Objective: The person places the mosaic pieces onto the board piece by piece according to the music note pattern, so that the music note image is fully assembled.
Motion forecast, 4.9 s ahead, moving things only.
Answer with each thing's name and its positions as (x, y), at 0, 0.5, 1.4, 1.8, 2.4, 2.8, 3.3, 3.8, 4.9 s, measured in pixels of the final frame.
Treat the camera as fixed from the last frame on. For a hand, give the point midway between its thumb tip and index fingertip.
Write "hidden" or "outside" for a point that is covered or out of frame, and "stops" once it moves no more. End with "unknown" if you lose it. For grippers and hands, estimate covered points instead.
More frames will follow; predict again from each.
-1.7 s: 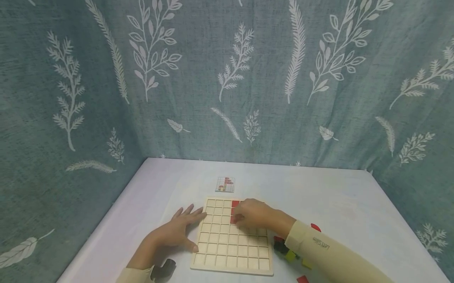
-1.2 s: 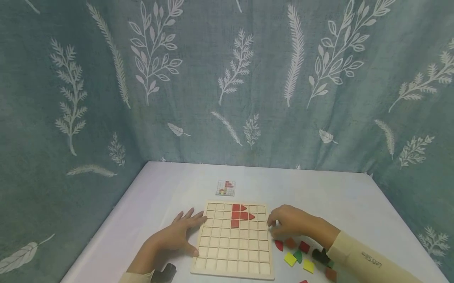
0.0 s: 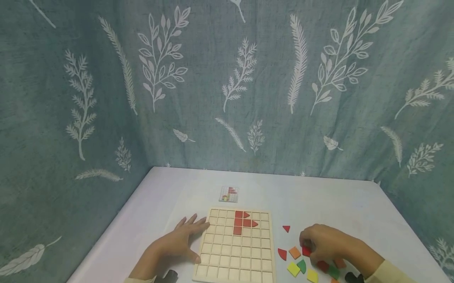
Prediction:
red square tile: (306, 251) (283, 230) (247, 231) stops
right hand: (299, 254) (276, 231) (244, 234) (243, 232) (242, 233) (243, 232) (264, 232) (291, 245) (312, 266)

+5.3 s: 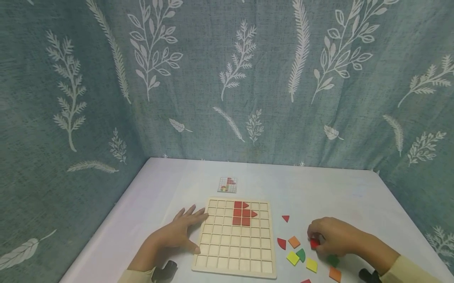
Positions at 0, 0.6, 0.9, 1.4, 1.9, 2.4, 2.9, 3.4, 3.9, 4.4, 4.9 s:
red square tile: (315, 244) (292, 236) (284, 233) (272, 228) (262, 225) (256, 221) stops
right hand: (305, 245) (282, 238) (274, 235) (263, 229) (255, 227) (249, 222) (251, 223) (251, 224) (245, 225) (245, 224) (253, 219)

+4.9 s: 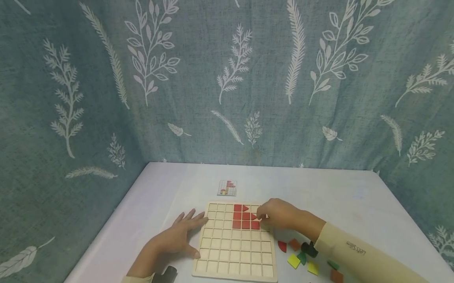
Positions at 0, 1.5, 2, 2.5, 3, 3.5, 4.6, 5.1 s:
red triangle tile: hidden (287, 218) (287, 218) (284, 217) (274, 218) (265, 224) stops
right hand: (253, 222) (281, 222) (280, 221) (276, 223) (266, 223) (256, 227) (258, 228) (270, 223)

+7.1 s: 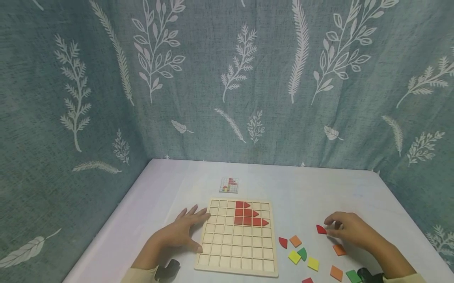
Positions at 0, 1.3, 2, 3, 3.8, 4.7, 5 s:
orange square tile: (340, 250) (340, 250) (340, 250) (332, 247) (289, 232) (241, 231) (239, 231)
right hand: (318, 229) (308, 232) (317, 235) (323, 247) (279, 233) (237, 228) (232, 232)

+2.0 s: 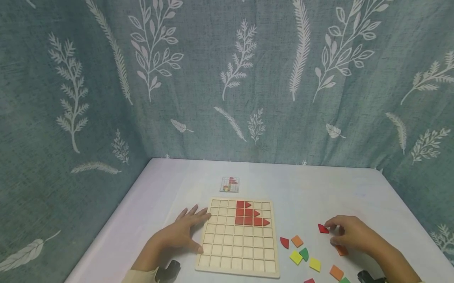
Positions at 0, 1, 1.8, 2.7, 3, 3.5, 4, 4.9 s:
orange square tile: (342, 250) (334, 247) (290, 232) (242, 231) (239, 231) stops
right hand: (319, 235) (325, 247) (280, 233) (238, 228) (233, 233) (236, 229) (233, 230) (256, 228)

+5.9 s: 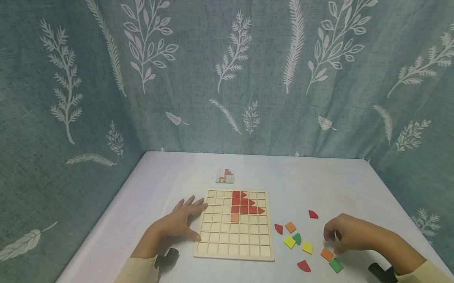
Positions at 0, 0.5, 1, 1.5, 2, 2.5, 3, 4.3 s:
green square tile: (336, 266) (330, 259) (312, 236) (311, 233) (301, 228) (283, 224) (263, 223) (239, 228)
orange square tile: (327, 254) (322, 249) (305, 223) stops
right hand: (323, 247) (321, 259) (305, 239) (303, 235) (294, 229) (276, 225) (255, 224) (235, 228)

